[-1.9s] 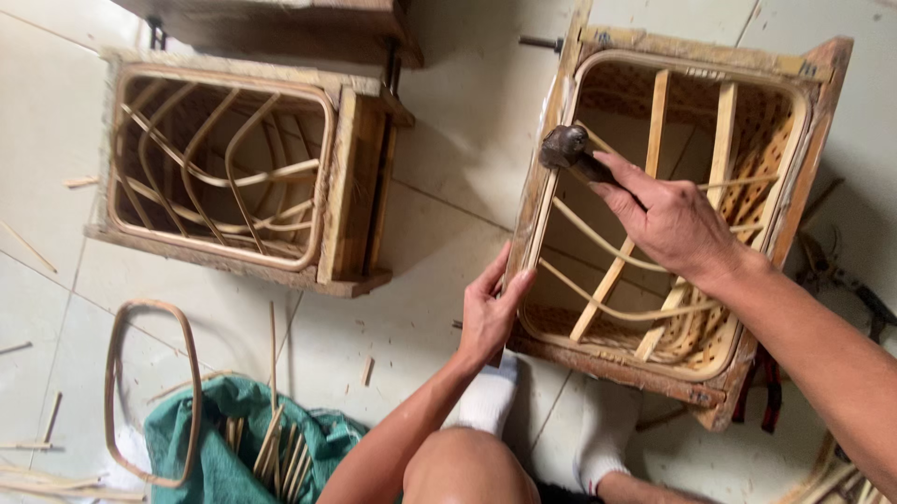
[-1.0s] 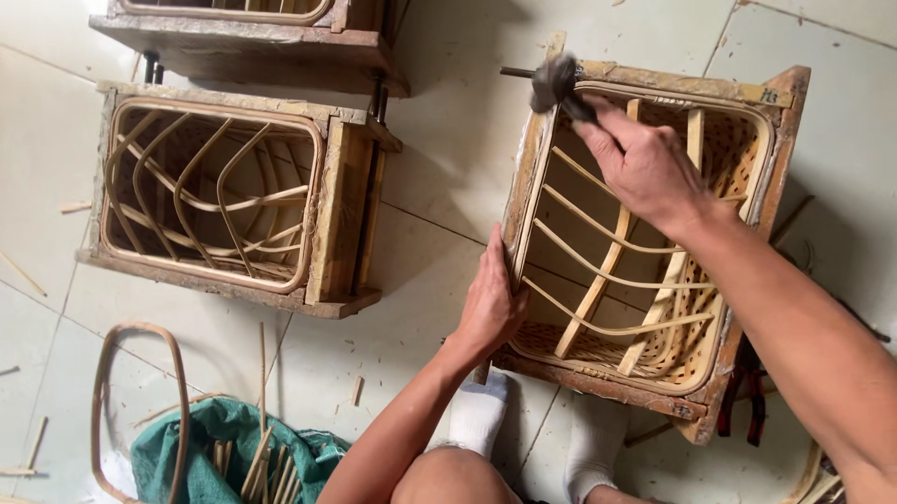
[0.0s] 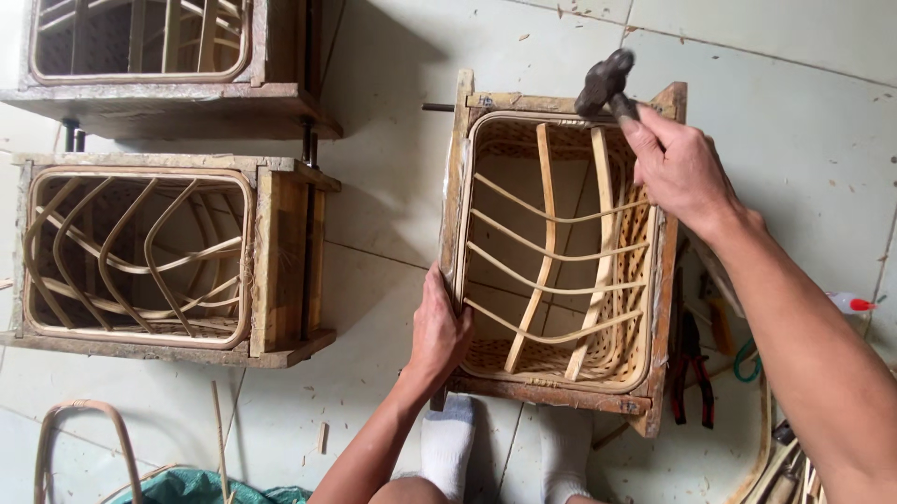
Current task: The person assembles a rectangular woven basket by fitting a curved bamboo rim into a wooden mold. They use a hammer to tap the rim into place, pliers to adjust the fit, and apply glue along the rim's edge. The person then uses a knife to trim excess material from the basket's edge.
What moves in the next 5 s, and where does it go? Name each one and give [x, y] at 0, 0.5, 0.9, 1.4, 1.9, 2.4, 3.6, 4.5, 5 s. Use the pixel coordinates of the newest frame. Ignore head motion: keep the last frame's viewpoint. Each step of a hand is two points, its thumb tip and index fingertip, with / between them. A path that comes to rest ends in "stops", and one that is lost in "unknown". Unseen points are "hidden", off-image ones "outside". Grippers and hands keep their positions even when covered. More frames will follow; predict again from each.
hammer: [621, 106] [724, 160] [716, 312] [681, 410] [626, 420] [709, 439] [660, 452] [654, 461] [654, 461]
red-handled pliers: [690, 371] [690, 371] [690, 371] [690, 371] [690, 371] [690, 371] [690, 371] [697, 366] [726, 275]
left hand: [466, 302]/[433, 256] [463, 301]/[436, 251] [463, 326]/[438, 274] [484, 394]/[514, 369] [505, 396]/[497, 349] [431, 288]/[423, 263] [460, 213]/[445, 222] [457, 226]/[436, 195] [459, 211]/[440, 182]
right hand: [632, 131]/[622, 118] [721, 187]/[710, 192] [715, 329]/[707, 297] [690, 444]/[688, 406] [643, 446]/[644, 402] [708, 448]/[720, 445] [648, 467]/[666, 455] [694, 393]/[691, 404] [711, 320]/[703, 279]

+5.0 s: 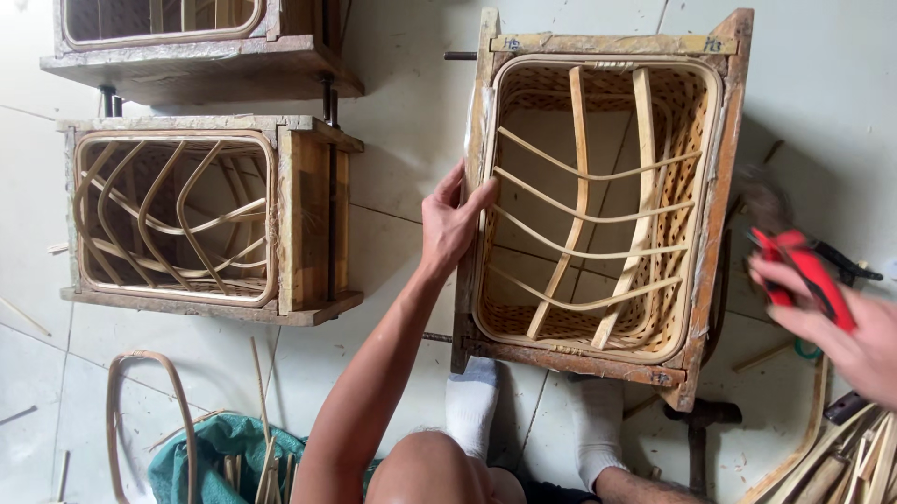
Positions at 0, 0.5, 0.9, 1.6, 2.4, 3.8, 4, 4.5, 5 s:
wooden mold with woven basket: [600, 207] [602, 212] [592, 208] [594, 206] [585, 216] [586, 210] [586, 213] [608, 222] [600, 228]
red-handled pliers: [792, 255] [571, 143] [567, 145] [578, 137] [561, 190] [541, 212] [547, 215] [839, 362] [779, 399]
left hand: [493, 180]/[474, 150] [498, 168]/[485, 151] [496, 169]/[487, 149] [505, 167]/[485, 149] [493, 224]/[471, 186] [482, 262]/[466, 235] [484, 263]/[470, 233] [533, 374]/[532, 327] [525, 374]/[524, 341]
right hand: [768, 305]/[762, 260] [620, 183]/[613, 170] [621, 184]/[625, 179] [636, 176]/[642, 184] [619, 228]/[633, 228] [600, 247]/[614, 253] [590, 252]/[614, 257] [817, 388]/[828, 424] [740, 440]/[764, 438]

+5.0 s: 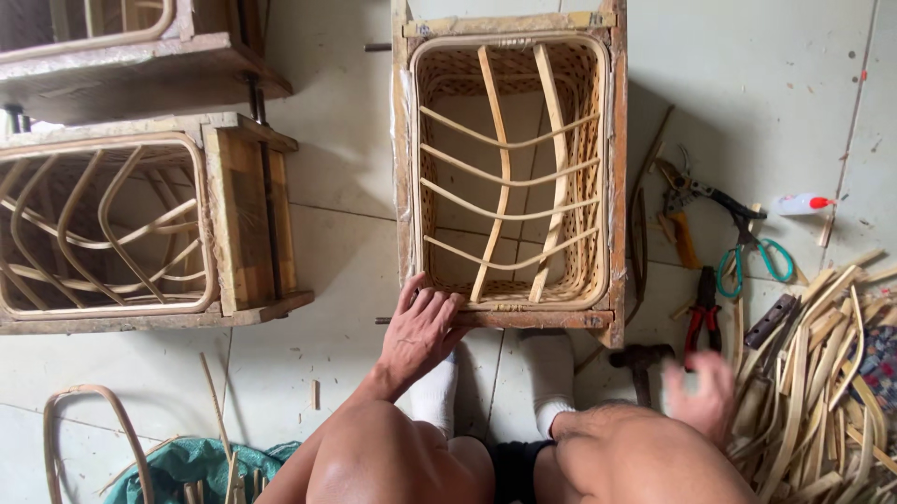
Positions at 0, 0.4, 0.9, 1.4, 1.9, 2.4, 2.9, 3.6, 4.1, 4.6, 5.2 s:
wooden mold with woven basket: [510, 174] [510, 169] [498, 165] [518, 167] [523, 175] [518, 175] [516, 163] [501, 156] [514, 170] [499, 165] [513, 185]
hammer: [641, 378] [645, 369] [685, 208] [386, 111] [371, 48] [380, 34] [380, 89] [370, 206] [607, 212] [630, 259] [566, 146]
left hand: [467, 326]/[459, 293] [467, 321]/[457, 289] [418, 259]/[365, 203] [420, 223]/[373, 184] [423, 215]/[380, 180] [415, 203]/[379, 173] [414, 201]/[383, 183] [422, 276]/[377, 244] [417, 248]/[383, 210] [404, 239]/[380, 218] [404, 201]/[382, 185]
right hand: [678, 361]/[698, 356] [667, 374]/[680, 378] [699, 249]/[697, 250] [421, 136]/[406, 110] [404, 73]/[400, 61] [408, 54]/[423, 59] [409, 112]/[398, 85] [404, 225]/[381, 185] [614, 235]/[609, 260] [632, 275]/[626, 273] [582, 172]/[577, 185]

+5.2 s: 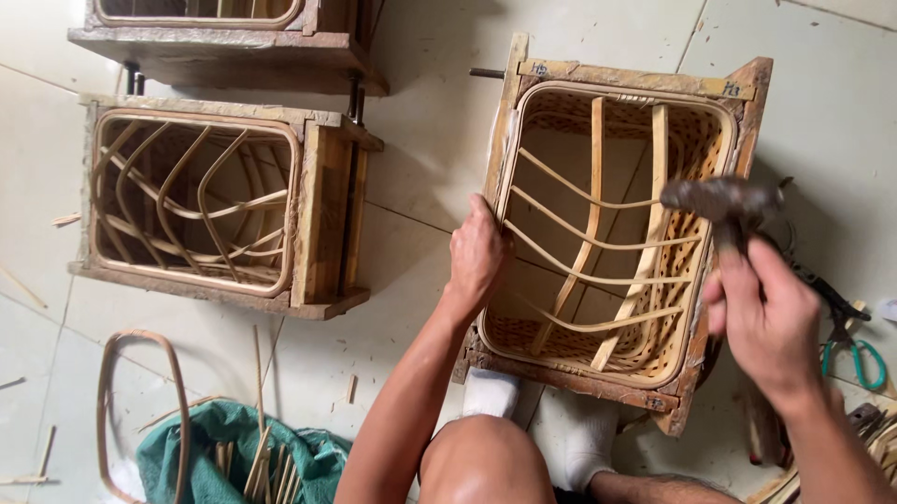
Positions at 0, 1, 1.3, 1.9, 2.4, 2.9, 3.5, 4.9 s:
wooden mold with woven basket: [611, 235] [612, 235] [614, 223] [591, 238] [602, 241] [616, 243] [616, 243] [600, 252]
hammer: [729, 235] [548, 71] [514, 137] [775, 354] [747, 413] [612, 409] [527, 385] [714, 91]
left hand: [499, 232]/[482, 213] [504, 227]/[483, 212] [507, 225]/[482, 205] [510, 250]/[470, 188] [506, 378]/[553, 363] [449, 323]/[433, 287] [447, 319]/[441, 286] [554, 99]/[572, 62]
right hand: [727, 257]/[712, 265] [561, 95]/[563, 110] [534, 155]/[524, 127] [770, 373]/[764, 362] [744, 437]/[747, 420] [641, 441]/[627, 389] [562, 409]/[549, 372] [719, 123]/[700, 129]

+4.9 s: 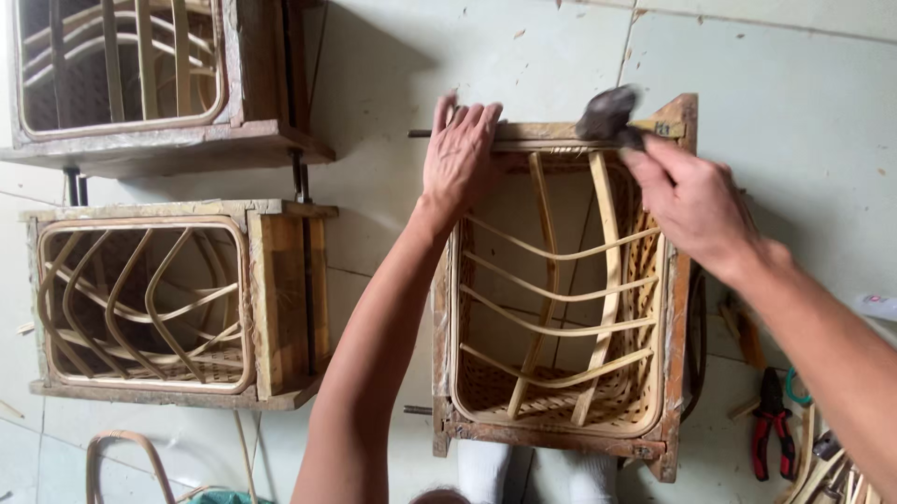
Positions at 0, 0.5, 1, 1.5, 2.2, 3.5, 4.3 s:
wooden mold with woven basket: [561, 287] [554, 279] [566, 252] [560, 280] [551, 275] [547, 299] [537, 269]
hammer: [625, 134] [817, 197] [723, 468] [705, 455] stops
left hand: [487, 142]/[496, 104] [507, 153]/[480, 118] [462, 152]/[426, 143] [411, 226]/[386, 191] [455, 181]/[465, 139] [431, 231]/[416, 222] [402, 208]/[384, 195]
right hand: [641, 161]/[628, 164] [804, 246]/[787, 247] [747, 457]/[761, 447] [731, 337]/[733, 308] [495, 171]/[494, 169] [538, 305]/[533, 284] [751, 417]/[808, 399]

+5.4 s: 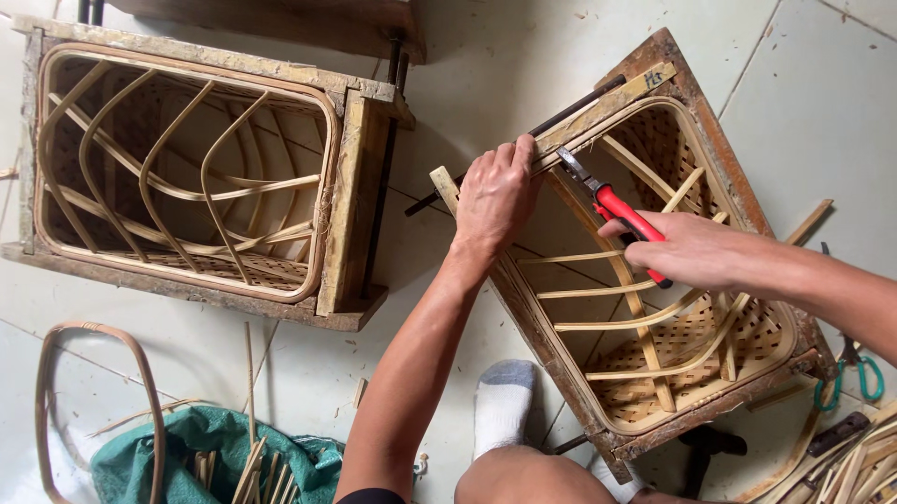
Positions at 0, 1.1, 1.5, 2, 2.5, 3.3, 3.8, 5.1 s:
wooden mold with woven basket: [638, 263] [637, 262] [641, 266] [647, 265] [645, 260] [637, 255] [630, 256] [659, 275]
red-handled pliers: [617, 210] [660, 167] [667, 166] [591, 247] [590, 227] [546, 231] [559, 241] [871, 254]
left hand: [537, 176]/[525, 144] [571, 146]/[560, 123] [579, 150]/[563, 121] [497, 230]/[464, 240] [501, 229]/[464, 239] [500, 248]/[470, 248] [503, 273]/[476, 272] [524, 263]/[486, 264]
right hand: [631, 258]/[611, 232] [670, 214]/[648, 208] [679, 201]/[662, 214] [614, 294]/[594, 272] [600, 279]/[584, 258] [588, 278]/[575, 260] [612, 285]/[625, 279] [822, 287]/[822, 259]

